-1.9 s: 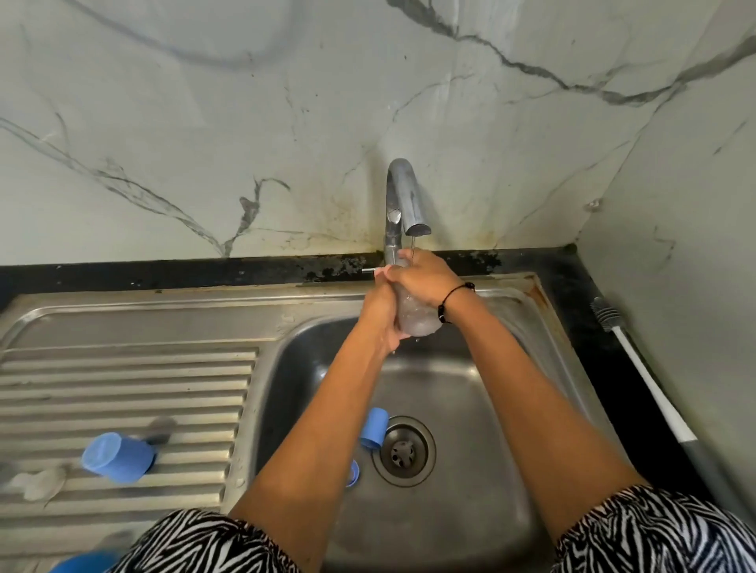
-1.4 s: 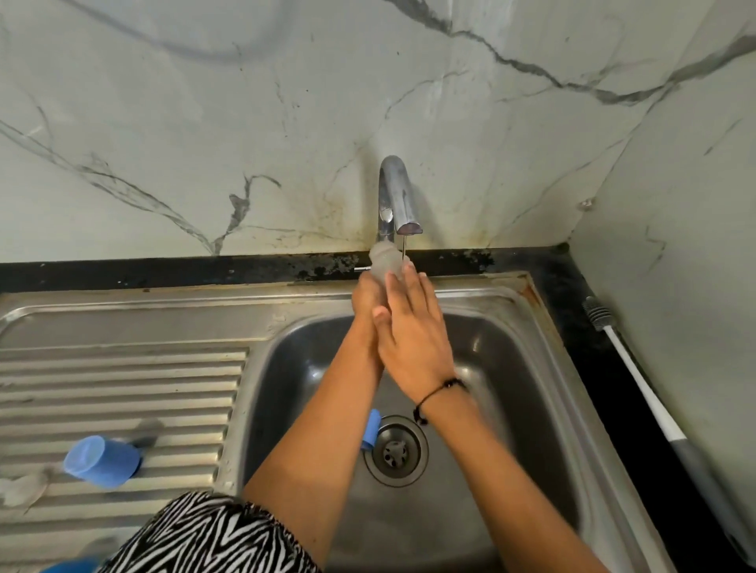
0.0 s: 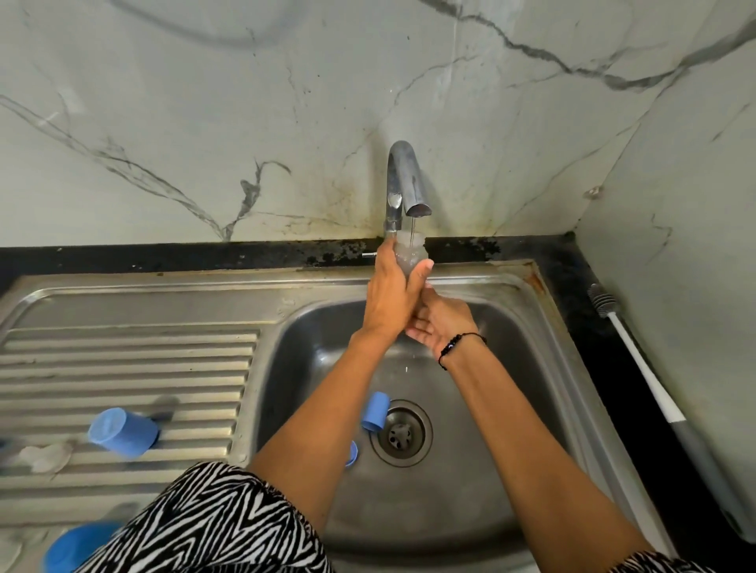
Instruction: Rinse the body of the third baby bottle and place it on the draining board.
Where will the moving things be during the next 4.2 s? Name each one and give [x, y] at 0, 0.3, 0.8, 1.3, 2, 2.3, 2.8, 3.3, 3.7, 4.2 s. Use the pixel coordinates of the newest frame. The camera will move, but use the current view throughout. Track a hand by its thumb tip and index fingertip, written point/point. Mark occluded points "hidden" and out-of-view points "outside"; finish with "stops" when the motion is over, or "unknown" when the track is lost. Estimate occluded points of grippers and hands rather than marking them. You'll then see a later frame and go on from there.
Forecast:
translucent baby bottle body: [411, 262] [414, 290] [406, 287] [420, 301] [422, 285] [422, 289] [411, 291] [410, 270] [401, 304] [401, 296]
left hand: [432, 254]/[394, 235] [418, 273]/[403, 254] [376, 278]/[399, 282] [433, 260]/[424, 268] [423, 248]/[420, 254] [405, 235]/[425, 253] [391, 255]/[404, 240] [377, 305]/[387, 295] [375, 296]/[384, 293] [371, 292]/[381, 291]
right hand: [420, 283]/[405, 296] [415, 299]/[416, 276] [389, 269]/[404, 271] [404, 285]/[411, 271] [401, 297]/[419, 272] [427, 270]/[409, 293] [398, 277]/[414, 257] [399, 272]/[413, 247] [390, 295]/[407, 277] [396, 285]/[408, 272]

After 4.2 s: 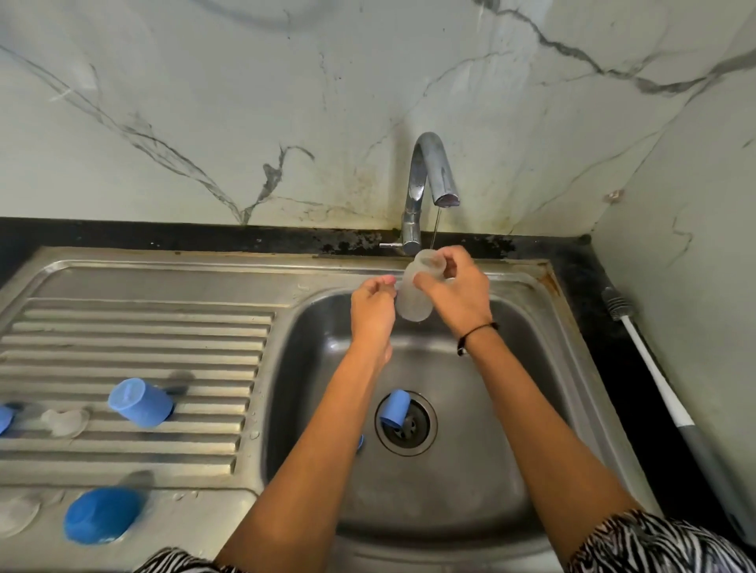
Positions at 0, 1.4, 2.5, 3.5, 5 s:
translucent baby bottle body: [419, 286] [413, 291] [409, 316] [427, 299] [381, 301]
left hand: [390, 280]/[400, 279] [389, 287]/[397, 287] [382, 288]/[392, 290] [389, 290]/[402, 284] [391, 297]/[356, 278]
right hand: [415, 275]/[428, 263] [404, 286]/[421, 272] [426, 287]/[420, 303] [419, 285]/[432, 265] [404, 330]/[408, 297]

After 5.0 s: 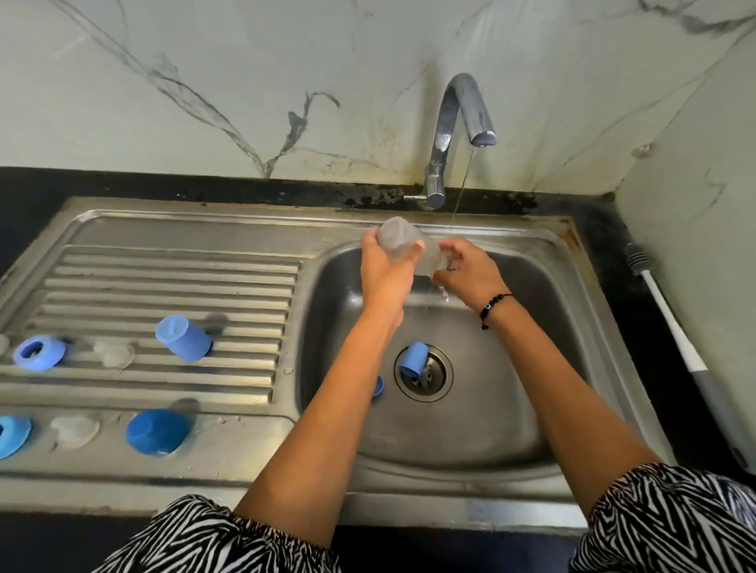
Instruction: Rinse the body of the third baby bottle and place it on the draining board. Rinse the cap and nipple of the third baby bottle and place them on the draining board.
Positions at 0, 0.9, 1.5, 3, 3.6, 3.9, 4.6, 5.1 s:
translucent baby bottle body: [410, 246] [109, 239] [16, 269] [8, 264] [8, 264] [8, 264] [8, 264] hidden
left hand: [420, 242]/[385, 225] [60, 246]/[86, 236] outside outside outside outside [382, 367]/[389, 366] [383, 376]/[379, 356]
right hand: [430, 277]/[433, 246] [106, 260]/[85, 199] outside/[3, 234] outside outside outside/[11, 231] [444, 363]/[444, 336] [419, 371]/[417, 365]

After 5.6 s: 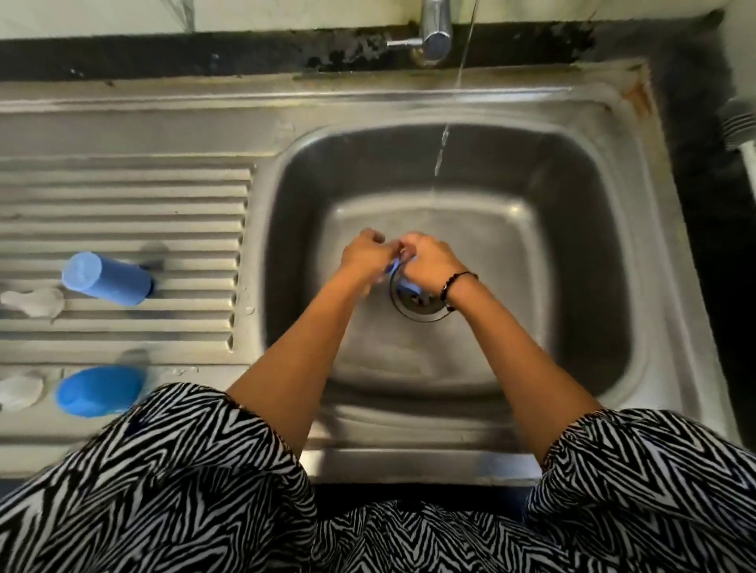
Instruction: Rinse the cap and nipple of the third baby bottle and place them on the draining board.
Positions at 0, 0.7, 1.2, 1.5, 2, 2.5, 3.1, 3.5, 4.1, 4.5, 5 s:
blue bottle screw ring: [391, 265] [456, 122] [449, 93] [449, 89] [449, 81] [465, 70] [430, 97] [452, 93] [437, 147] [353, 161] [61, 169]
left hand: [402, 246]/[391, 244] [443, 114]/[459, 125] [437, 75]/[451, 101] [442, 60]/[457, 86] [432, 47]/[472, 91] [447, 52]/[468, 89] [431, 100]/[451, 98] [445, 101]/[451, 84] [426, 167]/[445, 144] [321, 185]/[339, 155] outside
right hand: [403, 264]/[395, 249] [445, 125]/[445, 139] [444, 109]/[425, 110] [446, 84]/[430, 90] [446, 95]/[433, 95] [464, 77]/[445, 79] [421, 105]/[414, 112] [457, 113]/[449, 110] [440, 164]/[449, 123] [345, 199]/[332, 158] [46, 196]/[64, 166]

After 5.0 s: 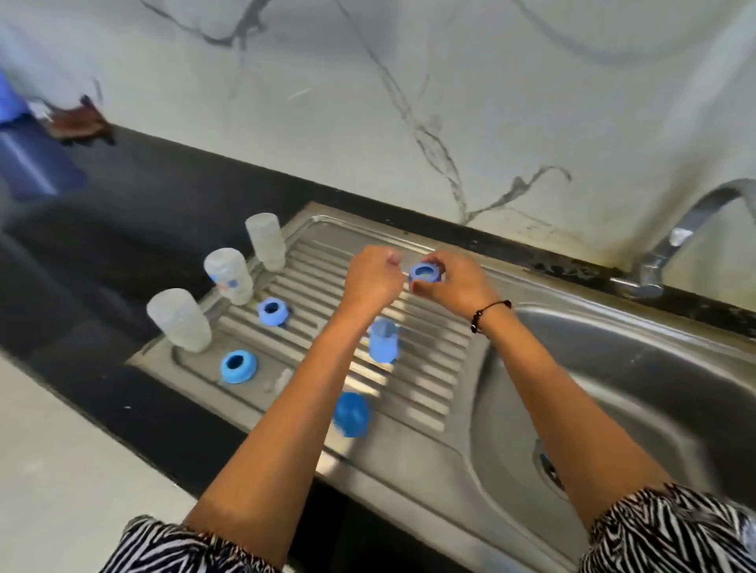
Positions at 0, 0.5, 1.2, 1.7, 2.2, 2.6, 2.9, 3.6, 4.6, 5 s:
blue bottle screw ring: [425, 275] [311, 270] [313, 277] stops
clear bottle nipple: hidden hidden hidden hidden hidden hidden [595, 427] [694, 300] [679, 316] [688, 323]
light blue bottle cap: [576, 448] [576, 448] [576, 448] [576, 448] [581, 440] [576, 441] [570, 441] [592, 465] stops
left hand: [385, 272]/[399, 261] [290, 274]/[298, 275] [419, 294]/[438, 273] [593, 485]/[590, 489] [584, 439]/[580, 443] [591, 437]/[584, 447] [585, 408]/[598, 410] [677, 297]/[694, 322] [662, 293]/[686, 326] [685, 323]/[705, 322]
right hand: [408, 284]/[420, 273] [302, 276]/[309, 268] [447, 311]/[451, 286] [621, 484]/[620, 489] [571, 450]/[573, 451] [561, 459]/[573, 451] [613, 416]/[613, 415] [690, 304]/[689, 309] [677, 321]/[701, 308] [673, 334]/[679, 301]

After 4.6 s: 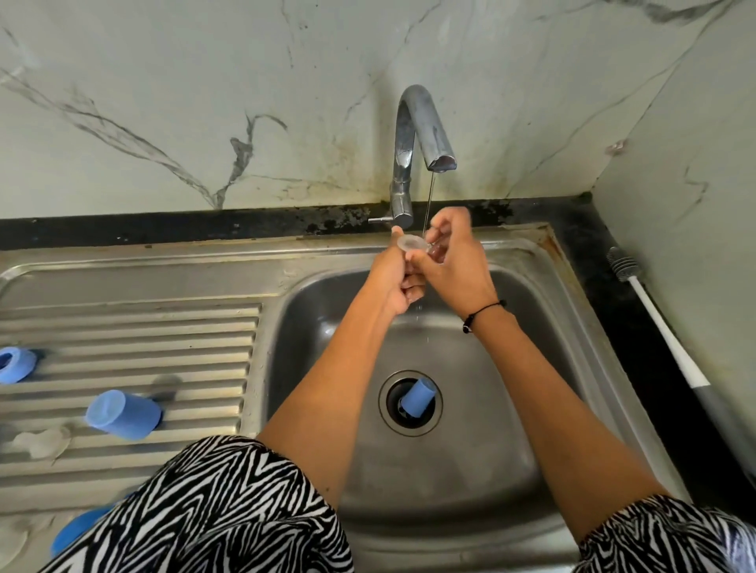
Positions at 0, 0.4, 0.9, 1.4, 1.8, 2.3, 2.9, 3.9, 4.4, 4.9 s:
clear bottle nipple: [413, 245] [423, 248] [419, 253] [427, 253] [420, 251] [421, 241] [416, 243] [416, 269] [279, 344] [47, 362]
left hand: [399, 225]/[420, 252] [423, 248]/[434, 242] [410, 271]/[419, 270] [411, 248]/[420, 245] [400, 269]/[410, 259] [409, 267]/[418, 255] [413, 227]/[412, 245] [393, 272]/[408, 255] [227, 347]/[252, 319] outside/[7, 370]
right hand: [412, 251]/[424, 231] [415, 264]/[411, 229] [411, 252]/[415, 245] [429, 240]/[415, 262] [415, 259]/[416, 244] [416, 243]/[414, 238] [420, 235]/[412, 245] [406, 284]/[409, 265] [279, 345]/[273, 329] [63, 344]/[57, 343]

